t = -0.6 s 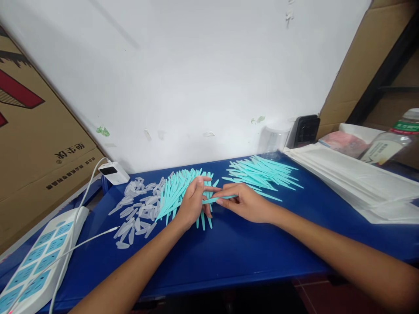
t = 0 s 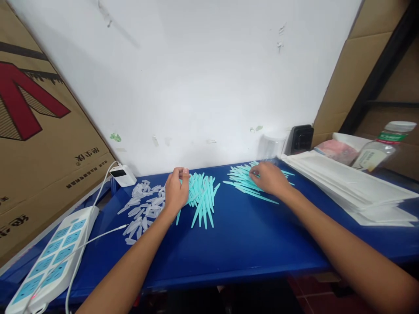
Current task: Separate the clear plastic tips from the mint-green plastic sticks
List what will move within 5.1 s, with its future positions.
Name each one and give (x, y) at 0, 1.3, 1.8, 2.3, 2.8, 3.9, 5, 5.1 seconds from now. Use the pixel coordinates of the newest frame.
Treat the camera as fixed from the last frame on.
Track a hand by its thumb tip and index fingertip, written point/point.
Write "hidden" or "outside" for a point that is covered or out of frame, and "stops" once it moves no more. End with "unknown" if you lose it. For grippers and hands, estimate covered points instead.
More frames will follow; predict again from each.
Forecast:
handful of clear plastic tips: (137, 226) (148, 212) (149, 208) (149, 206) (154, 199) (196, 185) (204, 190) (203, 189)
bunch of mint-green plastic sticks: hidden hidden hidden (216, 201) (220, 170) (227, 176) (222, 181) (222, 181)
left hand: (186, 169)/(187, 172) (159, 219)/(160, 201) (157, 207)/(157, 205) (159, 202)/(156, 207) (162, 183)/(159, 191) (203, 181)/(199, 191) (212, 186)/(208, 196) (211, 186)/(209, 196)
right hand: (252, 174)/(251, 176) (237, 185)/(237, 188) (206, 195)/(222, 204) (210, 198)/(216, 204) (223, 174)/(227, 181) (229, 175)/(238, 184) (224, 181)/(234, 189) (224, 181)/(234, 189)

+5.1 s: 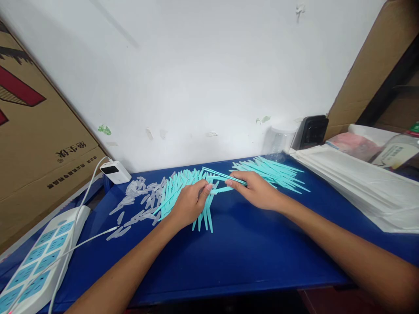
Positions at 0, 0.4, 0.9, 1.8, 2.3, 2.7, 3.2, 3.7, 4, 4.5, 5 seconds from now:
handful of clear plastic tips: (202, 191) (200, 188) (195, 186) (200, 192) (204, 195) (197, 201) (194, 201) (194, 202) (194, 202) (196, 206) (200, 206)
bunch of mint-green plastic sticks: (224, 180) (223, 177) (247, 160) (218, 180) (219, 177) (229, 171) (229, 175) (230, 176) (232, 177) (231, 183) (226, 186)
left hand: (212, 186)/(208, 196) (210, 182)/(205, 195) (202, 179)/(206, 184) (217, 187)/(217, 192) (215, 183)/(212, 200) (208, 180)/(201, 197) (206, 180)/(198, 195) (208, 184)/(199, 197) (209, 186)/(199, 198) (211, 189)/(201, 201) (213, 190)/(204, 199)
right hand: (226, 181)/(238, 189) (228, 177)/(238, 187) (247, 161)/(254, 169) (218, 185)/(227, 196) (223, 180)/(222, 191) (231, 177)/(240, 186) (234, 180)/(232, 185) (235, 182)/(231, 184) (237, 183)/(231, 183) (236, 190)/(226, 185) (228, 192)/(220, 189)

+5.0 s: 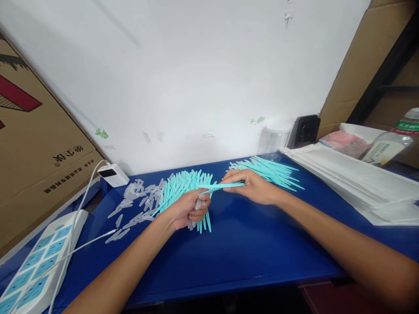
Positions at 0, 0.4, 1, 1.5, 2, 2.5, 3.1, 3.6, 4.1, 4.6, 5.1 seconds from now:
handful of clear plastic tips: (198, 206) (196, 203) (193, 199) (192, 203) (192, 199) (187, 201) (189, 200) (189, 200) (189, 200) (193, 200) (188, 194)
bunch of mint-green plastic sticks: (223, 186) (225, 177) (250, 156) (232, 165) (227, 171) (226, 175) (222, 179) stops
left hand: (210, 190)/(202, 200) (207, 182)/(201, 196) (204, 180)/(200, 191) (208, 184)/(212, 185) (203, 181)/(202, 190) (201, 177)/(205, 181) (200, 176)/(204, 178) (201, 177)/(205, 176) (202, 177)/(204, 178) (205, 178)/(208, 185) (199, 174)/(203, 180)
right hand: (225, 191)/(217, 189) (229, 180)/(222, 181) (254, 159)/(250, 163) (235, 167)/(234, 176) (232, 173)/(229, 183) (229, 177)/(228, 187) (226, 181)/(225, 190) (225, 179)/(217, 184) (225, 182)/(218, 183) stops

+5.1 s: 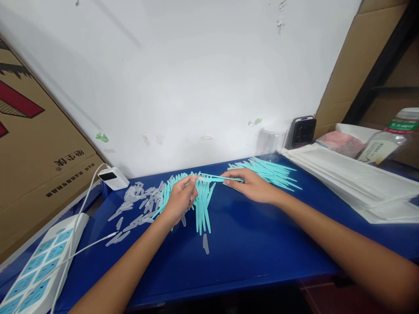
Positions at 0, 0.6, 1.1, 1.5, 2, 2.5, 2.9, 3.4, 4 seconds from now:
bunch of mint-green plastic sticks: (220, 178) (220, 181) (233, 167) (250, 162) (228, 169) (212, 195) stops
left hand: (198, 176)/(202, 181) (201, 179)/(206, 187) (197, 177)/(201, 183) (198, 180)/(201, 183) (198, 179)/(201, 184) (190, 177)/(192, 181) (194, 179)/(195, 182) (198, 181)/(200, 184) (197, 179)/(203, 187)
right hand: (225, 181)/(218, 182) (223, 184)/(213, 185) (234, 169)/(232, 175) (250, 165)/(253, 171) (229, 172)/(229, 180) (220, 191)/(220, 201) stops

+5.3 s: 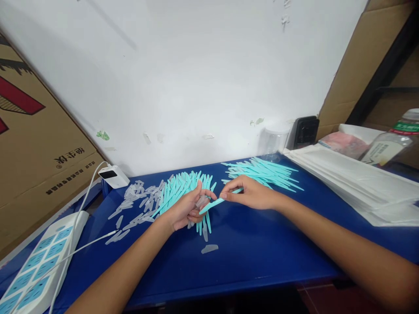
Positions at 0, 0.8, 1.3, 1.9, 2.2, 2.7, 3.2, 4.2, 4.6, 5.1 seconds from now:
handful of clear plastic tips: (198, 206) (201, 227) (212, 237) (188, 193) (190, 197) (191, 197) (195, 195) (188, 192) (192, 195) (192, 189)
bunch of mint-green plastic sticks: (218, 201) (240, 200) (238, 197) (221, 180) (217, 183) (218, 179) (218, 185) hidden hidden hidden
mint-green plastic stick: hidden hidden hidden hidden hidden hidden hidden (209, 216) (210, 197) (221, 173)
clear plastic tip: (209, 249) (209, 249) (220, 247) hidden hidden hidden hidden hidden hidden hidden
left hand: (205, 183)/(215, 199) (216, 241)/(216, 241) (224, 247)/(221, 247) (197, 176)/(196, 182) (200, 178)/(196, 188) (201, 178)/(197, 188) (206, 181)/(202, 191) (196, 179)/(200, 184) (199, 189)/(205, 185) (205, 182)/(207, 184)
right hand: (222, 197)/(223, 203) (246, 193)/(248, 199) (245, 189)/(247, 196) (229, 179)/(232, 184) (226, 180)/(227, 186) (228, 177)/(229, 183) (224, 183)/(226, 190) (217, 196)/(225, 198) (219, 209)/(222, 208) (232, 173)/(233, 175)

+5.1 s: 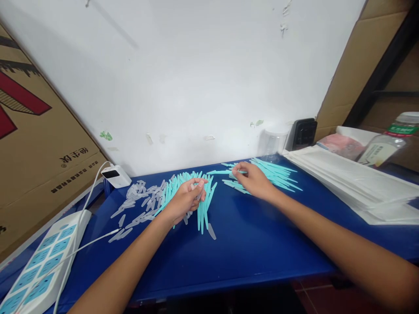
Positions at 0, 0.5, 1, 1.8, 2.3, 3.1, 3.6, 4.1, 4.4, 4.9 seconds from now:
handful of clear plastic tips: (194, 188) (194, 189) (197, 194) (200, 198) (198, 199) (191, 193) (190, 191) (191, 194) (194, 193) (195, 190)
mint-green plastic stick: (222, 173) (221, 178) (221, 183) (216, 194) (217, 189) hidden hidden hidden hidden hidden
pair of mint-green plastic sticks: hidden hidden hidden hidden hidden (206, 213) (214, 209) (213, 197) (222, 178) (225, 169)
left hand: (207, 181)/(208, 183) (203, 179)/(205, 182) (207, 183)/(209, 184) (213, 190)/(217, 191) (209, 184)/(213, 189) (197, 185)/(202, 186) (196, 179)/(199, 187) (200, 181)/(196, 189) (204, 180)/(205, 186) (211, 187)/(210, 188)
right hand: (232, 173)/(234, 175) (234, 174)/(228, 173) (232, 177)/(227, 178) (223, 187)/(218, 192) (226, 182)/(223, 187) (234, 175)/(232, 178) (217, 213)/(213, 215) (222, 201)/(228, 203) (229, 182)/(234, 188) (228, 169)/(235, 178)

